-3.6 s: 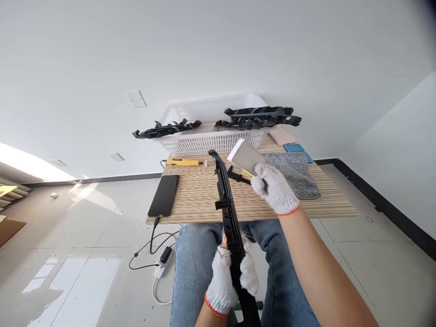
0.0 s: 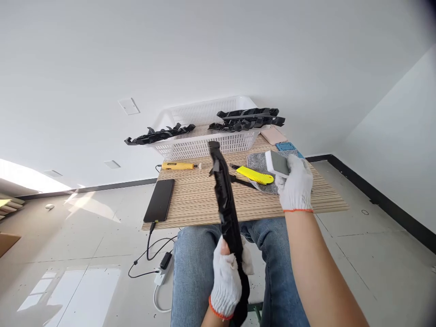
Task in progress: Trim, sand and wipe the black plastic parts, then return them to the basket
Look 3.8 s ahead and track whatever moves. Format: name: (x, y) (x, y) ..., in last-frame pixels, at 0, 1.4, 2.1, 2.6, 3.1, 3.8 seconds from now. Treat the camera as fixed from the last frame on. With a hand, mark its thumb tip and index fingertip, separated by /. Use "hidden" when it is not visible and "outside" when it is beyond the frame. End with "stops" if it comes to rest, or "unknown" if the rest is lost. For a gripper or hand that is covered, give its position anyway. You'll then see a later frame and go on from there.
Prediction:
long black plastic part: (230, 227) hidden (229, 213) (221, 208) (212, 211) (217, 204)
rectangular sanding block: (279, 164) (276, 149) (256, 164) (240, 168) (208, 180) (219, 172)
right hand: (283, 156)/(286, 167) (278, 160)/(285, 156) (267, 162)/(266, 172) (255, 161)/(253, 170) (206, 172)/(215, 173) (220, 168)/(232, 172)

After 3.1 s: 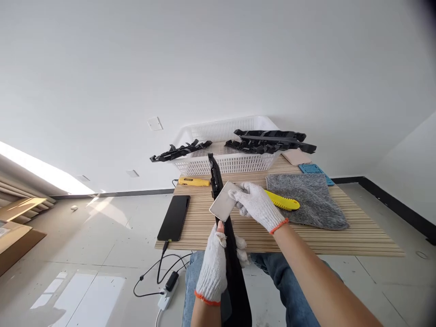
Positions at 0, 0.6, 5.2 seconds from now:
long black plastic part: (229, 236) (235, 228) (231, 227)
rectangular sanding block: (225, 201) (237, 193) (235, 190)
left hand: (221, 219)/(229, 229) (240, 244)/(242, 256) (241, 248)/(233, 242)
right hand: (224, 192)/(234, 193) (240, 189)/(252, 194) (227, 207)/(229, 171)

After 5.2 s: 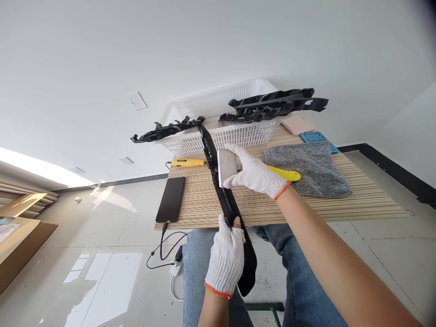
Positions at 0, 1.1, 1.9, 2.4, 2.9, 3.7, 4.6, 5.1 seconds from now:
rectangular sanding block: (230, 167) (235, 163) (240, 172) (246, 159) (245, 170) (236, 171) (241, 167) (245, 165)
left hand: (239, 224)/(231, 218) (237, 227)/(226, 215) (237, 231)/(231, 217) (236, 231)/(234, 219) (234, 223)/(221, 212) (237, 223)/(225, 213) (237, 230)/(234, 220) (237, 232)/(233, 217)
right hand: (223, 186)/(223, 148) (233, 161)/(239, 154) (248, 163)/(252, 157) (255, 157)/(261, 146) (255, 175)/(254, 172) (244, 172)/(245, 168) (251, 167)/(247, 167) (246, 173)/(252, 154)

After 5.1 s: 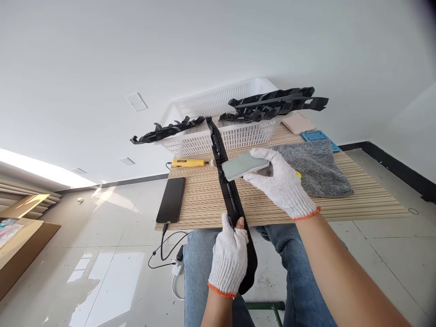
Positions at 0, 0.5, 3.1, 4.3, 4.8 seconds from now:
long black plastic part: (232, 200) (232, 199) hidden (235, 175) (233, 175)
rectangular sanding block: (245, 165) (247, 162) (249, 163) (253, 158) (249, 156)
right hand: (246, 174)/(251, 154) (257, 160)/(256, 164) (255, 158)/(258, 155) (265, 154)/(269, 146) (261, 155)/(261, 151)

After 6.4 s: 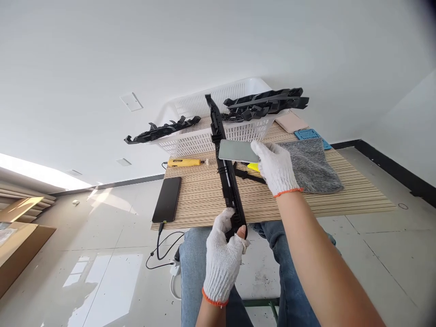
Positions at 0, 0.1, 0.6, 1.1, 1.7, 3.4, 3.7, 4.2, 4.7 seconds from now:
rectangular sanding block: (239, 152) (237, 153) (238, 157) (237, 158) (237, 153) (240, 152) (233, 156) (245, 148) (227, 157)
right hand: (248, 144)/(254, 154) (249, 143)/(257, 150) (249, 148)/(257, 156) (249, 150)/(259, 158) (241, 154)/(245, 158) (244, 151)/(247, 153) (235, 158)/(240, 159) (248, 148)/(250, 150) (229, 159)/(233, 161)

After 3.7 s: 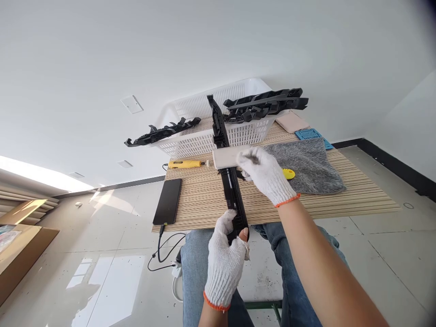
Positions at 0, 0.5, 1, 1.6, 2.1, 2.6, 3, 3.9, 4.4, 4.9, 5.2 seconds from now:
long black plastic part: (228, 173) (224, 172) (225, 175) (232, 179) (233, 181) (246, 181) (240, 179) stops
rectangular sanding block: (232, 157) (245, 149) (226, 158) (234, 158) (222, 165) (234, 162) (232, 159) (243, 157) (245, 158) (249, 157) (268, 148)
left hand: (247, 227)/(235, 213) (245, 226)/(233, 213) (247, 226)/(234, 212) (251, 234)/(237, 216) (264, 236)/(242, 216) (284, 251)/(258, 217) (277, 247)/(253, 215) (270, 246)/(250, 216) unknown
right hand: (235, 159)/(239, 160) (248, 149)/(250, 151) (229, 160)/(233, 162) (242, 155)/(244, 158) (231, 159)/(235, 161) (244, 153)/(246, 156) (251, 153)/(251, 149) (248, 155)/(255, 153) (249, 156)/(257, 153) (264, 150)/(272, 146) (287, 145)/(294, 133)

